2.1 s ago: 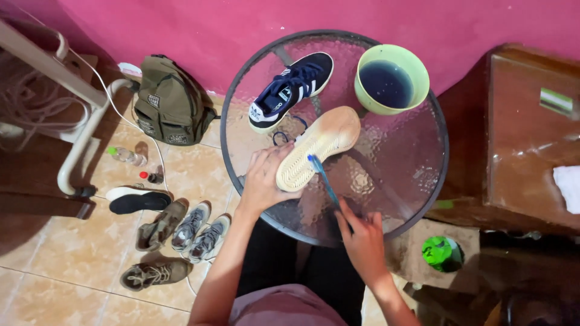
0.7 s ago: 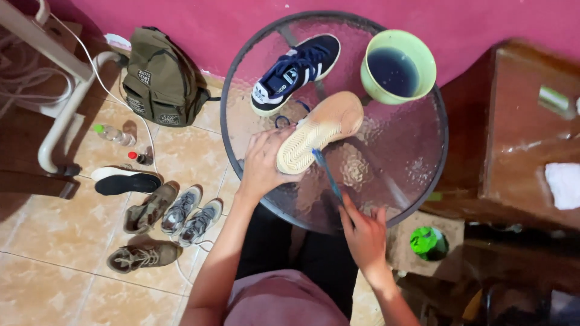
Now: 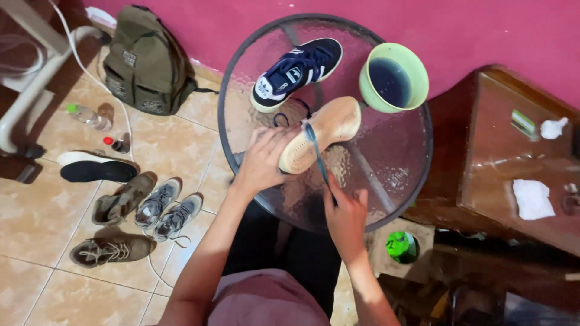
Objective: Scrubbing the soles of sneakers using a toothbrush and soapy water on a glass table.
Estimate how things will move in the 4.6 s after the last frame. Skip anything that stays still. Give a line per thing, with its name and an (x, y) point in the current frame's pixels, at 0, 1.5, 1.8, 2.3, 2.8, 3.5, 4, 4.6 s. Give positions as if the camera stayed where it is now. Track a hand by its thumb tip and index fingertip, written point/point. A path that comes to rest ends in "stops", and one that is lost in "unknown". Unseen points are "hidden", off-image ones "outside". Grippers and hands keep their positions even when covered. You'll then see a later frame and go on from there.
blue toothbrush: (321, 161) (319, 172) (319, 174) (311, 170) (309, 171) (305, 189) (303, 177) (301, 188)
right hand: (327, 189)/(328, 175) (332, 201)/(331, 190) (328, 201)/(329, 188) (320, 200)/(322, 187) (317, 205)/(319, 193) (317, 219)/(319, 206) (313, 207)/(314, 195) (312, 214)/(313, 201)

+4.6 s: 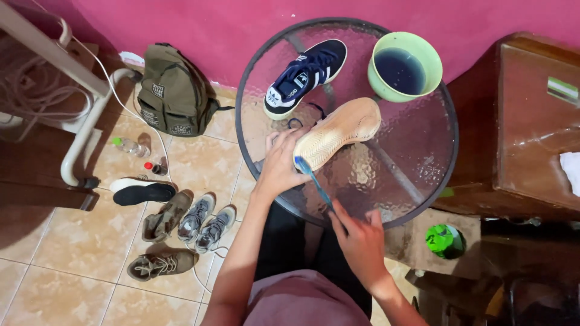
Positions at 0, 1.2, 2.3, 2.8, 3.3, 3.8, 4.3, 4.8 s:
navy sneaker with white stripes: (336, 133) (346, 135) (351, 132) (355, 130) (351, 133) (350, 132) (346, 133) (354, 132)
blue toothbrush: (319, 187) (339, 172) (400, 150) (360, 172) (379, 157) (344, 170) (411, 146) (325, 189)
left hand: (318, 176)/(308, 131) (323, 172)/(315, 131) (318, 162)/(333, 147) (316, 160)/(334, 146) (317, 158)/(321, 135) (315, 162)/(321, 138) (315, 158)/(326, 141) (321, 166)/(312, 139)
right hand: (334, 211)/(332, 199) (353, 190)/(353, 179) (393, 184)/(395, 172) (380, 200)/(379, 195) (382, 192)/(381, 179) (364, 200)/(363, 187) (406, 173)/(411, 163) (343, 211)/(341, 198)

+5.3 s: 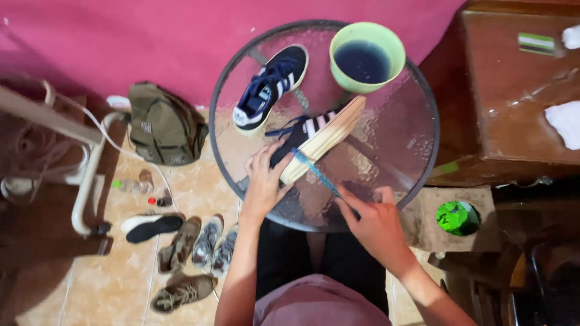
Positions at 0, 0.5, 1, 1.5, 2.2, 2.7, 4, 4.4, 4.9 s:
navy sneaker with white stripes: (319, 138) (318, 137) (315, 141) (290, 149) stops
blue toothbrush: (323, 177) (384, 123) (367, 131) (312, 163) (332, 135) (345, 131) (291, 162) (306, 158) (311, 157)
left hand: (293, 179)/(293, 152) (292, 175)/(294, 151) (308, 176)/(281, 148) (267, 150)/(233, 150) (263, 158)/(247, 164) (252, 159)/(240, 166) (248, 162)/(244, 134) (260, 155)/(242, 133) (282, 158)/(238, 134)
right hand: (346, 199)/(344, 190) (388, 144)/(387, 138) (372, 157)/(369, 147) (331, 183)/(330, 170) (342, 161)/(341, 148) (348, 152)/(349, 140) (312, 193)/(304, 175) (324, 186)/(322, 173) (326, 182)/(325, 170)

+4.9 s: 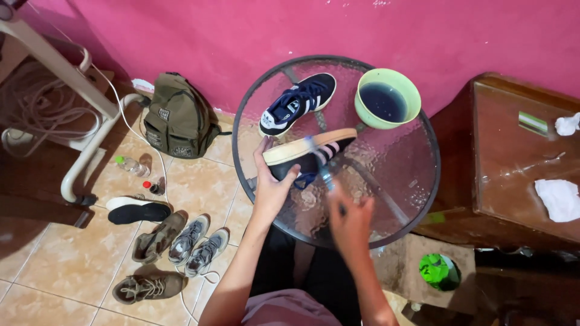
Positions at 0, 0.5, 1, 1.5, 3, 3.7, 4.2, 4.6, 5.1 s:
navy sneaker with white stripes: (308, 154) (332, 153) (346, 147) (344, 154) (297, 165) (307, 152) (311, 158) (301, 164) (302, 152)
blue toothbrush: (324, 171) (371, 183) (384, 183) (389, 172) (334, 188) (349, 183) (367, 185) (365, 163) (362, 150)
left hand: (302, 163)/(266, 133) (331, 167)/(330, 119) (352, 156)/(362, 103) (342, 168)/(365, 113) (267, 175)/(268, 144) (269, 151)/(249, 127) (290, 156)/(257, 143) (270, 157)/(254, 164) (270, 146)/(262, 160)
right hand: (333, 197)/(334, 185) (389, 211)/(395, 193) (399, 207)/(400, 197) (403, 197)/(405, 187) (343, 218)/(345, 202) (352, 208)/(353, 197) (370, 210)/(371, 199) (365, 190)/(366, 176) (363, 173)/(364, 162)

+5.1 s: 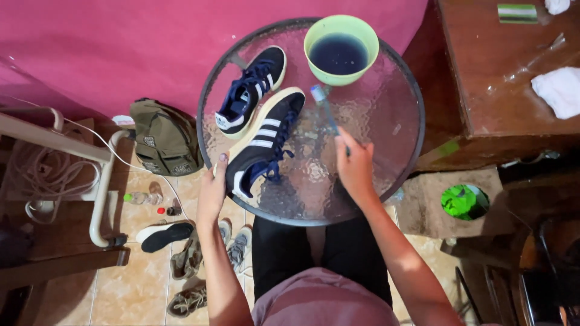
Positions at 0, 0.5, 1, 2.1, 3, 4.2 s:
navy sneaker with white stripes: (266, 142) (260, 135) (263, 140) (279, 145) (286, 151) (304, 138)
blue toothbrush: (329, 118) (341, 121) (343, 119) (365, 79) (358, 65) (352, 63)
left hand: (228, 149)/(232, 162) (219, 157)/(240, 170) (224, 167)/(228, 162) (251, 160)/(237, 152) (250, 164)/(240, 148) (286, 175)/(263, 147)
right hand: (337, 141)/(335, 129) (351, 143)/(348, 133) (350, 142)/(349, 132) (371, 101)/(372, 88) (369, 69)/(366, 65) (362, 69)/(360, 63)

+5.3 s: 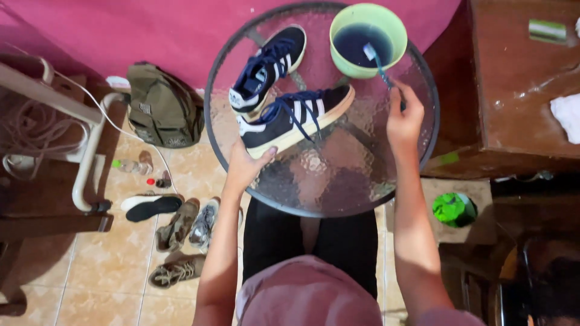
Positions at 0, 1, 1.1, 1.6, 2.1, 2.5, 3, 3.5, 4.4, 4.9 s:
blue toothbrush: (381, 70) (324, 141) (322, 129) (316, 124) (320, 150) (339, 141) (319, 150) (312, 151) (302, 157) (309, 150)
right hand: (397, 90)/(390, 78) (342, 154)/(337, 145) (341, 150)/(334, 139) (331, 149)/(326, 136) (339, 170)/(337, 161) (345, 168)/(346, 157) (331, 175)/(332, 164) (332, 177)/(332, 167) (321, 180)/(319, 166) (320, 167)/(321, 154)

